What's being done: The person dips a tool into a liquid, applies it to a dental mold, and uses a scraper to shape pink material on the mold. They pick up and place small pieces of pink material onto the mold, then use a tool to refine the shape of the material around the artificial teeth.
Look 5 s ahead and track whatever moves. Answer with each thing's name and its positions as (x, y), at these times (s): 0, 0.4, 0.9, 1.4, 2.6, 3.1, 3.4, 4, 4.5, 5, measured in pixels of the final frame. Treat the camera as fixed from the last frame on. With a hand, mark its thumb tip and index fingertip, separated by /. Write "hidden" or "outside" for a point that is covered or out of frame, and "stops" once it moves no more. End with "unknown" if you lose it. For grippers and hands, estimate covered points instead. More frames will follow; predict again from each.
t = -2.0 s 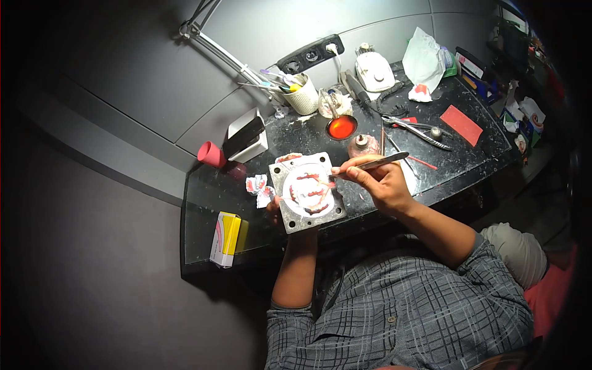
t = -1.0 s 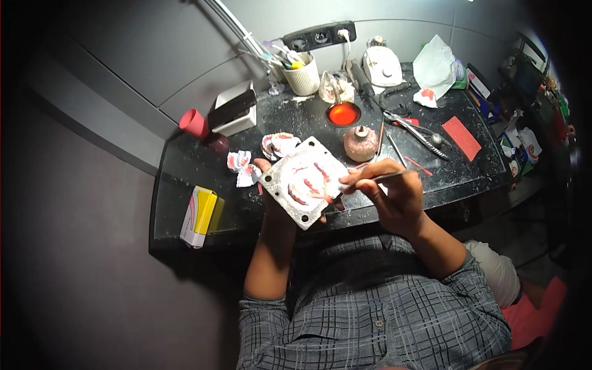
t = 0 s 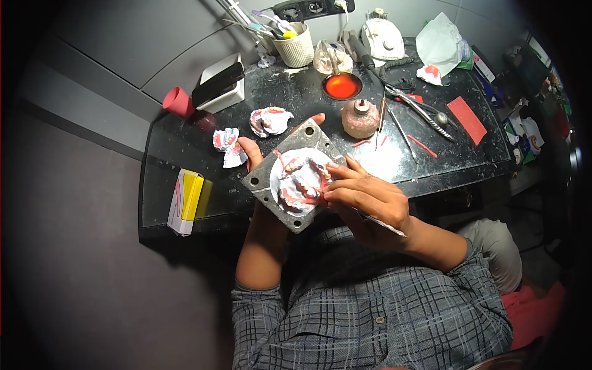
square metal dental flask with plaster mold: (302, 177) (305, 177) (306, 177) (307, 172) (308, 166) (313, 160) stops
metal wax knife: (372, 218) (375, 217) (375, 215) (371, 217) (407, 158) (378, 166) (376, 166) (376, 171) (377, 169) (378, 167)
left hand: (230, 137)/(319, 118) (233, 136)/(321, 119) (235, 135)/(324, 120) (234, 135)/(320, 114) (229, 137)/(310, 110) (262, 148)/(290, 104) (268, 150)/(289, 104) (276, 155)/(290, 103) (283, 156)/(292, 103) (294, 163)/(296, 104)
right hand: (333, 199)/(331, 192) (336, 201)/(336, 192) (340, 198)/(339, 190) (341, 192)/(342, 185) (379, 147)/(374, 142) (346, 159)/(347, 150) (346, 158)/(347, 149) (347, 160)/(353, 148) unknown

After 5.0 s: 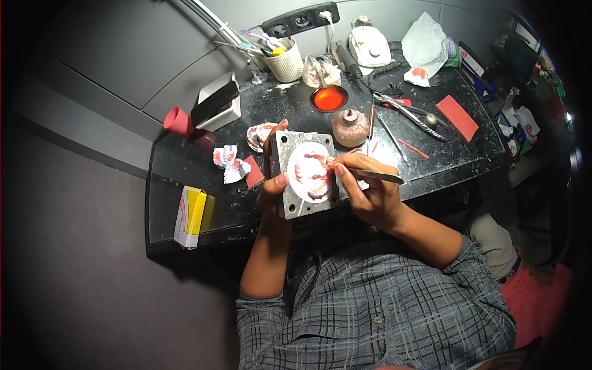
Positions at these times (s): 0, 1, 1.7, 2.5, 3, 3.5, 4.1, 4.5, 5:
square metal dental flask with plaster mold: (306, 173) (308, 174) (297, 171) (289, 180) (295, 183) (297, 183) (297, 181) (297, 179) (301, 177)
metal wax knife: (366, 173) (365, 168) (391, 131) (364, 197) (360, 199) (359, 198) (361, 202) (360, 203) (376, 194)
left hand: (285, 176)/(286, 120) (290, 178)/(286, 119) (253, 165)/(284, 117) (225, 153)/(290, 120) (225, 152)/(295, 119) (228, 152)/(299, 123) (230, 152)/(298, 123) (230, 150)/(296, 122) (234, 148)/(298, 123)
right hand: (340, 174)/(337, 160) (339, 166)/(339, 160) (373, 128)/(362, 129) (333, 194)/(328, 179) (329, 200)/(326, 189) (328, 199)/(328, 189) (331, 195)/(329, 185) (334, 191)/(330, 181) (341, 179)/(339, 171)

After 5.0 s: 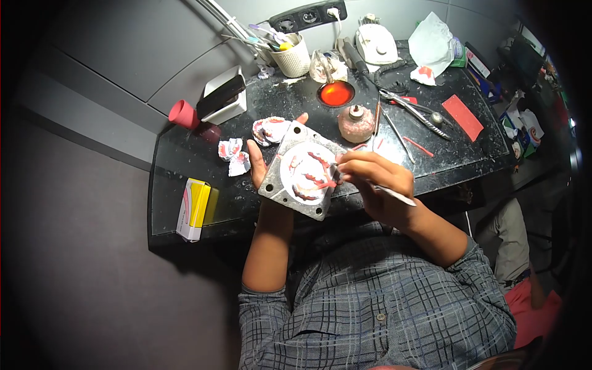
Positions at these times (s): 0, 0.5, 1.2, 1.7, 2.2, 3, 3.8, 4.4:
square metal dental flask with plaster mold: (306, 171) (291, 170) (290, 171) (294, 165) (300, 164) hidden (301, 163) (302, 162)
metal wax knife: (381, 189) (374, 186) (383, 166) (379, 188) (361, 183) (362, 176) stops
left hand: (240, 140)/(305, 117) (222, 156)/(268, 110) (222, 156)/(270, 108) (227, 148)/(281, 109) (233, 148)/(285, 110) unknown
right hand: (347, 173)/(345, 165) (337, 184)/(335, 174) (350, 174)/(344, 163) (335, 179)/(329, 163) (330, 181)/(327, 172) (334, 173)/(331, 165) stops

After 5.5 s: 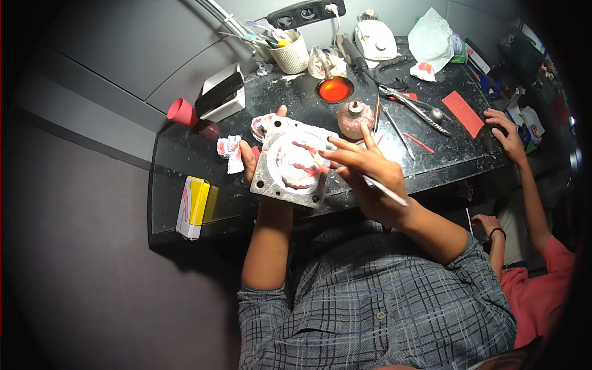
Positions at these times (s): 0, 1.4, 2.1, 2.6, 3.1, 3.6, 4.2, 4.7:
square metal dental flask with plaster mold: (295, 162) (308, 170) (306, 172) (308, 172) stops
metal wax knife: (376, 183) (360, 186) (362, 190) (363, 190) (358, 188) (360, 189) (360, 189) (367, 185)
left hand: (230, 142)/(284, 108) (246, 135)/(307, 112) (248, 132)/(315, 117) (252, 130)/(319, 121) stops
right hand: (338, 168)/(328, 155) (333, 193)/(330, 184) (335, 193)/(329, 187) (336, 193)/(330, 184) (331, 190)/(328, 181) (331, 192)/(329, 184) (333, 190)/(330, 182) (336, 181)/(334, 174)

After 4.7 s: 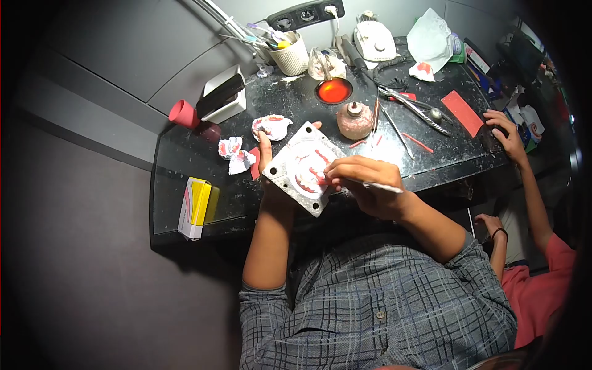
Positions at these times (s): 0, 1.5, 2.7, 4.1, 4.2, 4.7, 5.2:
square metal dental flask with plaster mold: (311, 169) (294, 166) (297, 169) (301, 169) (301, 169) (301, 169) (281, 169)
metal wax knife: (366, 184) (365, 187) (366, 185) (363, 194) (364, 196) (402, 164) (407, 144)
left hand: (253, 131)/(319, 122) (231, 143)/(285, 110) (234, 141)/(294, 114) (240, 136)/(310, 117) (241, 137)/(311, 119) (244, 138)/(314, 121) (249, 168)/(286, 148)
right hand: (336, 181)/(334, 174) (333, 185)/(330, 177) (339, 185)/(333, 176) (331, 189)/(328, 181) (331, 189)/(329, 181) (380, 156)/(370, 148) (378, 144)/(373, 135)

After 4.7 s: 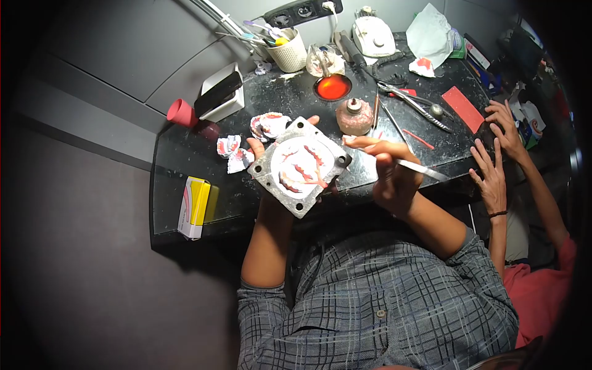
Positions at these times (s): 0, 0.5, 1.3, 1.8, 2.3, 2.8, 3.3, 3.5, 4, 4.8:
square metal dental flask with plaster mold: (300, 167) (278, 168) (315, 175) (326, 197) (325, 203) (326, 204) (326, 201) (327, 200) (332, 207) (335, 206)
metal wax knife: (401, 163) (407, 142) (404, 163) (378, 197) (380, 207) (381, 206) (379, 208) (381, 208) (394, 188) (394, 186)
left hand: (241, 136)/(312, 119) (246, 168)/(283, 147) (286, 159)/(343, 152) (280, 178)/(329, 161) (277, 182)/(327, 166) (281, 186)/(324, 167) (282, 178)/(338, 169) (284, 176)/(343, 170) (287, 172)/(333, 169) (285, 172)/(339, 161)
right hand: (379, 155)/(369, 147) (378, 142)/(371, 132) (370, 164)/(368, 153) (339, 188)/(333, 175) (335, 198)/(333, 187) (333, 198)/(334, 188) (338, 198)/(333, 189) (339, 197)/(335, 190) (351, 206)/(346, 194) (350, 200)/(347, 189)

